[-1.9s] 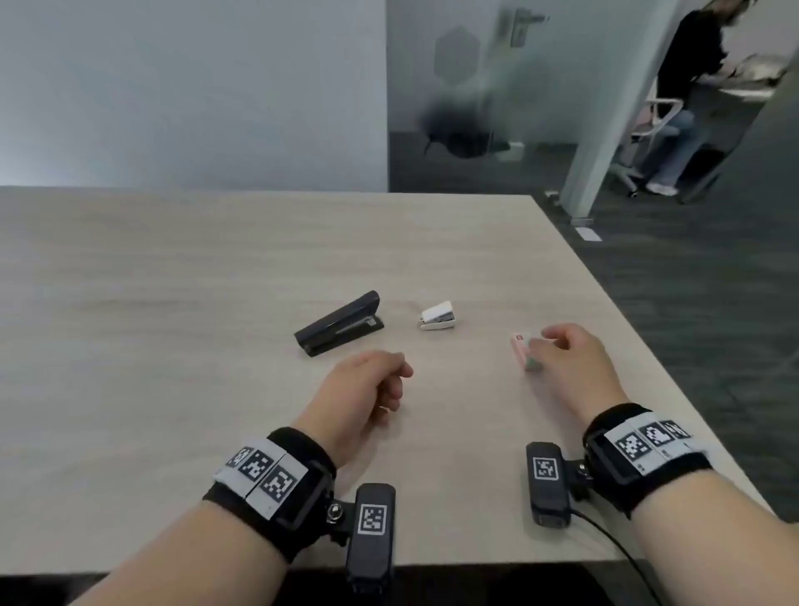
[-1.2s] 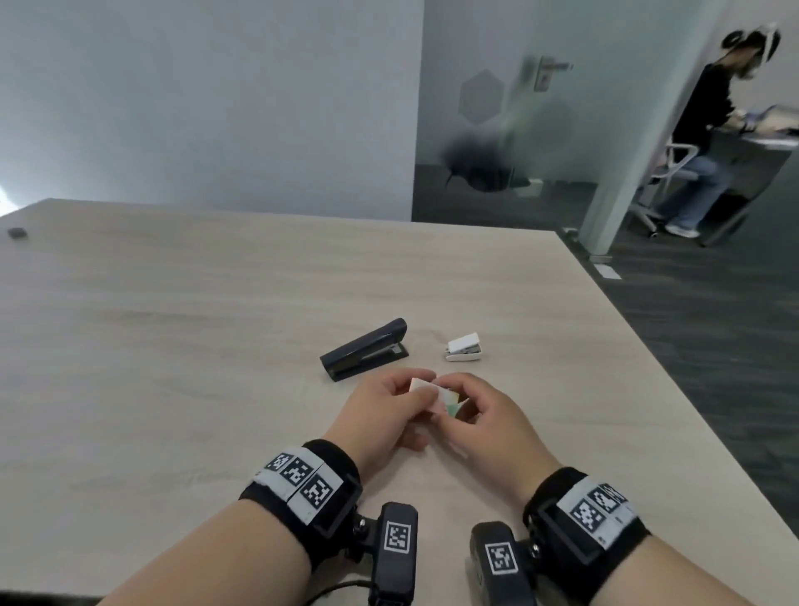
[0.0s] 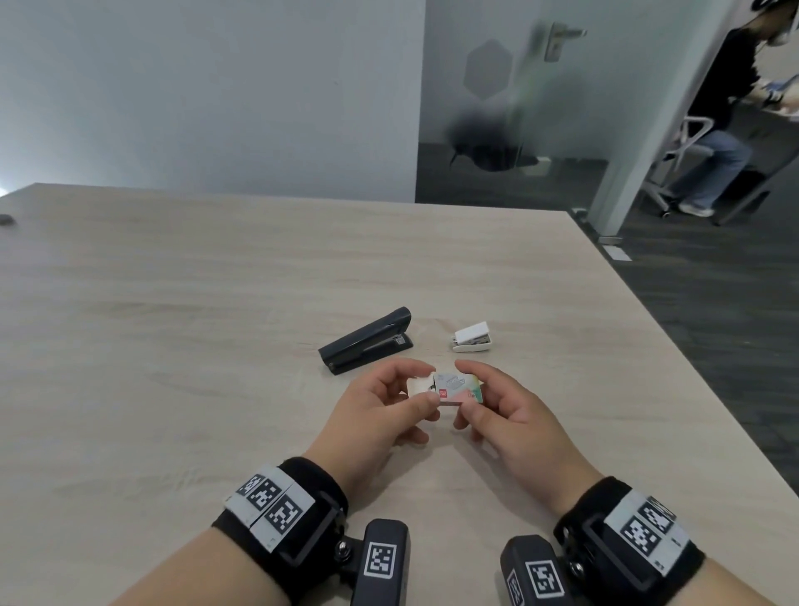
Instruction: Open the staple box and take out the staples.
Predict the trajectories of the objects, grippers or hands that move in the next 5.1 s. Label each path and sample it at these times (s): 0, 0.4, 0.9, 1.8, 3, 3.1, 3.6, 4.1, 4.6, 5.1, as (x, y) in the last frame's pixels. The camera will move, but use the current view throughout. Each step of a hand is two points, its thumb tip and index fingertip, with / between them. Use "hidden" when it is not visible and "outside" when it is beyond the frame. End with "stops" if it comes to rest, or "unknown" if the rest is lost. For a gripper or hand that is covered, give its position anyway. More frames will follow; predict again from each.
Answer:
pink and white staple box: (457, 389) (455, 392) (460, 388) (462, 381) (474, 372) (482, 367) (467, 375) (452, 388) (451, 389) (447, 399)
silver staple strip: hidden hidden hidden hidden (406, 376) (415, 397) (422, 426) stops
silver staple strip: hidden hidden hidden hidden (404, 379) (406, 387) (415, 427) stops
left hand: (435, 399)/(432, 375) (416, 379)/(431, 385) (437, 406)/(424, 373) (431, 389)/(430, 379) (403, 375)/(393, 368) (412, 391)/(410, 383) (412, 394)/(418, 396) (421, 389)/(435, 390) (419, 389)/(427, 389) (417, 395)/(420, 395)
right hand: (463, 401)/(454, 362) (465, 401)/(451, 366) (468, 396)/(455, 365) (471, 393)/(461, 366) (482, 382)/(481, 354) (488, 376)/(487, 351) (475, 386)/(470, 358) (460, 405)/(451, 369) (456, 405)/(452, 373) (450, 416)/(453, 392)

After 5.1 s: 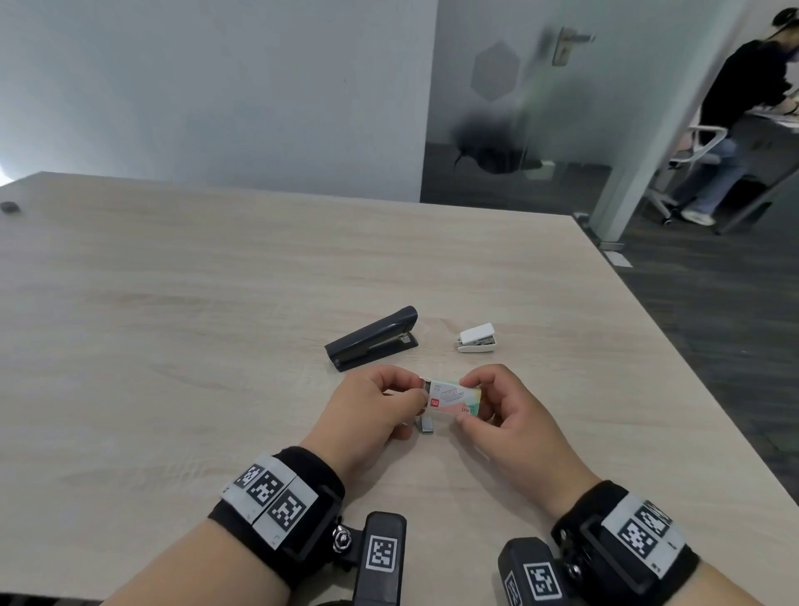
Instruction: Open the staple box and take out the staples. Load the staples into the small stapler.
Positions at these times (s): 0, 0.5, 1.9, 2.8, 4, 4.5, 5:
pink and white staple box: (453, 399) (467, 386) (460, 392) (458, 396) (484, 380) (526, 374) (567, 369)
small white and blue stapler: (476, 339) (476, 339) (476, 339) (476, 339) (476, 339) (476, 339) (463, 348)
silver staple strip: (424, 385) (406, 382) hidden hidden hidden hidden (405, 404)
silver staple strip: hidden (406, 386) hidden hidden hidden hidden (406, 409)
left hand: (423, 394)/(427, 394) (402, 378)/(401, 384) (428, 389)/(431, 361) (425, 385)/(430, 379) (411, 380)/(426, 378) (408, 379)/(427, 382) (407, 377)/(424, 373)
right hand: (456, 415)/(459, 391) (464, 409)/(477, 389) (462, 410)/(467, 387) (460, 413)/(463, 385) (481, 384)/(482, 372) (551, 353)/(562, 332) (474, 344)/(467, 333)

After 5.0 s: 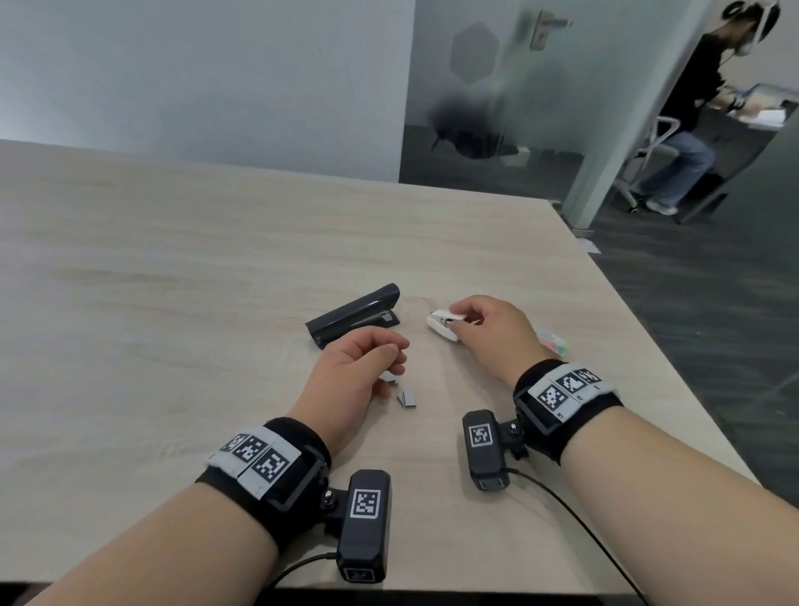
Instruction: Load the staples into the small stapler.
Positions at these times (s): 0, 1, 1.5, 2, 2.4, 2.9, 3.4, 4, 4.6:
small white and blue stapler: (444, 325) (404, 351) (353, 347) (348, 352) (372, 349) (380, 352) (361, 343) stops
silver staple strip: (409, 399) (409, 399) (409, 399) (408, 397) (427, 368) (393, 352) (419, 380) hidden hidden
left hand: (390, 353)/(407, 348) (405, 352)/(411, 352) (320, 308)/(354, 320) (330, 313)/(369, 322) (362, 326)/(389, 319) (369, 325)/(396, 332) (352, 318)/(373, 330) stops
right hand: (456, 322)/(448, 310) (432, 346)/(418, 383) (409, 364)/(417, 387) (409, 398)/(401, 386) (430, 373)/(433, 379) (408, 348)/(403, 362) (414, 360)/(416, 364) (394, 380)/(379, 373) (398, 376)/(395, 375)

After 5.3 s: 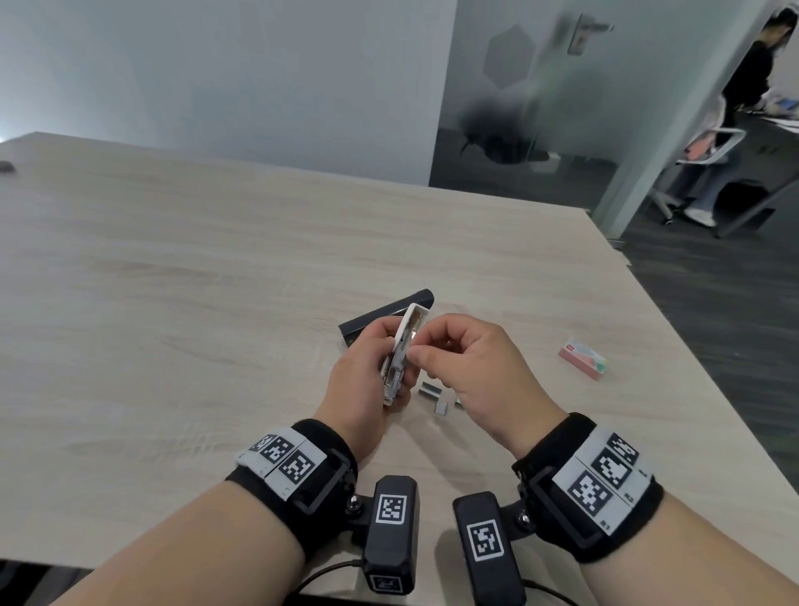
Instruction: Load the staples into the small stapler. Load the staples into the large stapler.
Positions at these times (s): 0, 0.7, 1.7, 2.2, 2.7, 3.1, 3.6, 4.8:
small white and blue stapler: (403, 351) (402, 351) (398, 364) (392, 374) (431, 329) (497, 324) stops
large black stapler: (385, 317) (385, 317) (385, 317) (385, 317) (385, 317) (385, 317) (385, 317) (425, 357)
left hand: (401, 353)/(424, 334) (399, 356)/(424, 337) (403, 341)/(425, 351) (405, 354)/(407, 332) (391, 321)/(417, 322) (409, 343)/(429, 345) (400, 343)/(418, 349) (445, 373)/(438, 356)
right hand: (416, 353)/(416, 358) (404, 354)/(404, 361) (394, 377)/(408, 374) (396, 392)/(404, 368) (432, 353)/(426, 321) (508, 336)/(511, 324) (489, 336)/(508, 324) (445, 358)/(441, 355)

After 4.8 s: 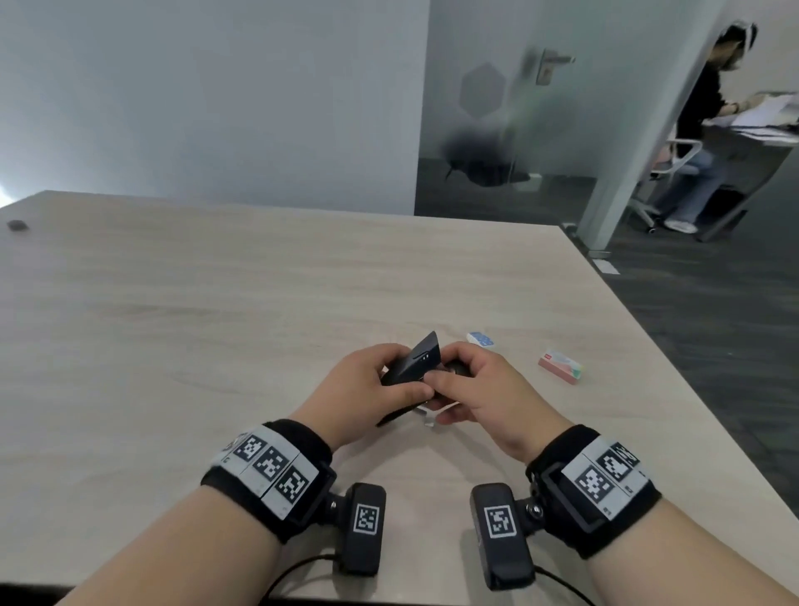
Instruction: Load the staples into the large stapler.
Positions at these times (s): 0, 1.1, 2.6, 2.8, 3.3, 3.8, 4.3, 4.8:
large black stapler: (409, 374) (363, 371) (370, 391) (378, 395) (422, 395) (384, 390) stops
silver staple strip: (419, 403) (419, 403) hidden hidden hidden (421, 358) (397, 370) (396, 372)
left hand: (429, 387)/(422, 372) (336, 328)/(367, 342) (331, 337)/(374, 350) (352, 332)/(394, 363) (421, 362)/(445, 389) (375, 338)/(406, 366) (375, 335)/(407, 370) (379, 338)/(411, 376)
right hand: (428, 374)/(425, 371) (445, 358)/(438, 370) (383, 412)/(412, 404) (400, 369)/(404, 362) (465, 275)/(471, 313) (414, 366)/(413, 347) (403, 367)/(410, 372) (402, 363)/(404, 374)

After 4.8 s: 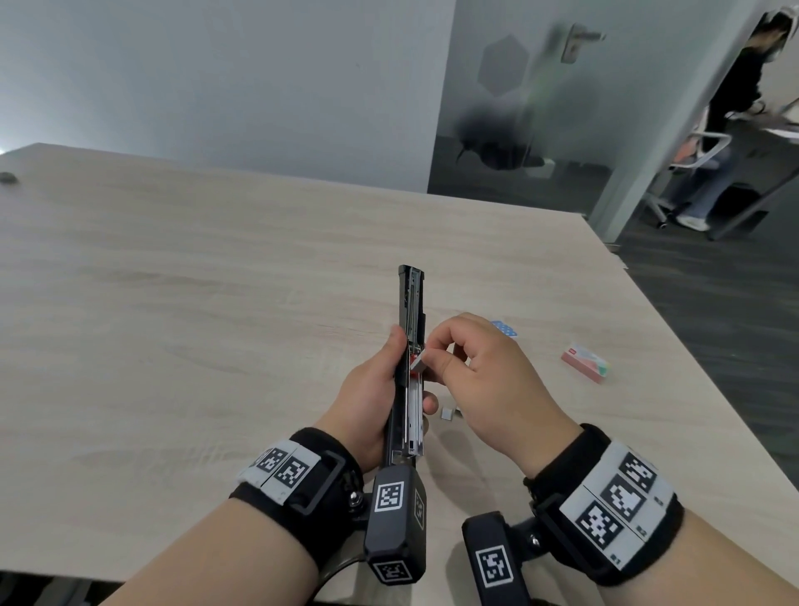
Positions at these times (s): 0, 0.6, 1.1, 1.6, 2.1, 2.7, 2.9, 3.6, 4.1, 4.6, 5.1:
silver staple strip: (458, 412) (459, 408) (460, 405) (459, 363) (422, 369) (422, 371) (422, 367) (422, 371) (419, 408) hidden hidden
silver staple strip: (418, 361) (416, 399) hidden hidden hidden hidden hidden hidden hidden hidden hidden
left hand: (399, 322)/(433, 365) (395, 321)/(429, 363) (386, 318)/(426, 343) (391, 321)/(426, 350) (399, 325)/(436, 360) (403, 326)/(442, 365) (402, 326)/(440, 363) (401, 326)/(437, 363) (398, 322)/(434, 354) (392, 321)/(429, 352) (390, 320)/(428, 349)
right hand: (425, 351)/(428, 364) (412, 388)/(414, 397) (459, 386)/(455, 388) (462, 350)/(461, 361) (428, 352)/(429, 369) (427, 355)/(428, 371) (426, 349)/(429, 366) (428, 350)/(431, 371) (417, 398)/(416, 408) (457, 358)/(462, 385) (449, 406)/(444, 402)

